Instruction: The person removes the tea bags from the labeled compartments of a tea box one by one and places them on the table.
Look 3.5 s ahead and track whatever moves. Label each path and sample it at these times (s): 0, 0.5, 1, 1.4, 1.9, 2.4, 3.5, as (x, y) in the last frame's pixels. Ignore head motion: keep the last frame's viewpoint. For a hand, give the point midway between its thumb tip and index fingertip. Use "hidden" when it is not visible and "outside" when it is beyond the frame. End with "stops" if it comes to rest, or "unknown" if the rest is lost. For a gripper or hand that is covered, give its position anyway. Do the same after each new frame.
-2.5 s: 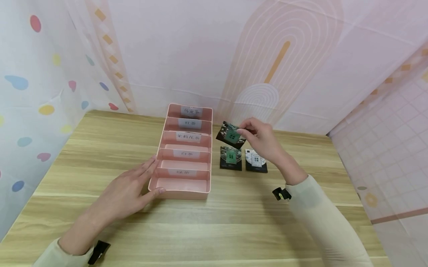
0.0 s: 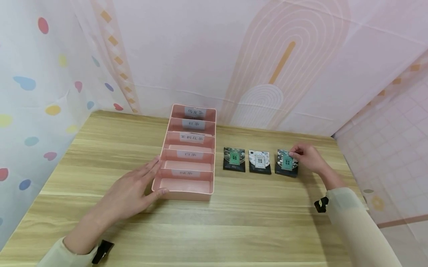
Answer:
right hand: (279, 154) (274, 154) (273, 155) (273, 155) (276, 151) (277, 145) (252, 132)

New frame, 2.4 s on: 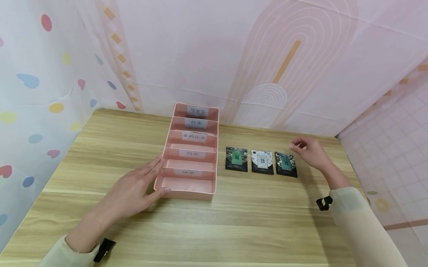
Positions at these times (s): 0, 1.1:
right hand: (280, 145) (255, 132)

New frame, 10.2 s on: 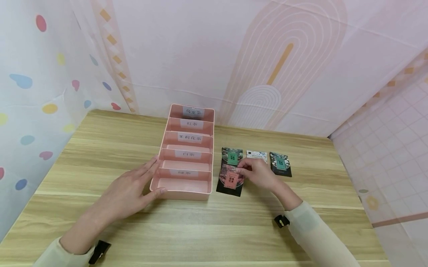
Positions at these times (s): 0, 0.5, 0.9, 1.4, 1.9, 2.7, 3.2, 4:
right hand: (227, 171) (224, 176) (224, 176) (224, 176) (226, 174) (224, 150) (217, 137) (203, 123)

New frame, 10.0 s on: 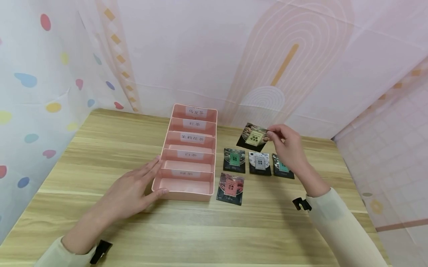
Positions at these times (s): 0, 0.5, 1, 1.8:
yellow and black tea bag: (253, 138) (261, 154) (262, 176) (261, 192)
right hand: (257, 133) (264, 147) (262, 167) (259, 181)

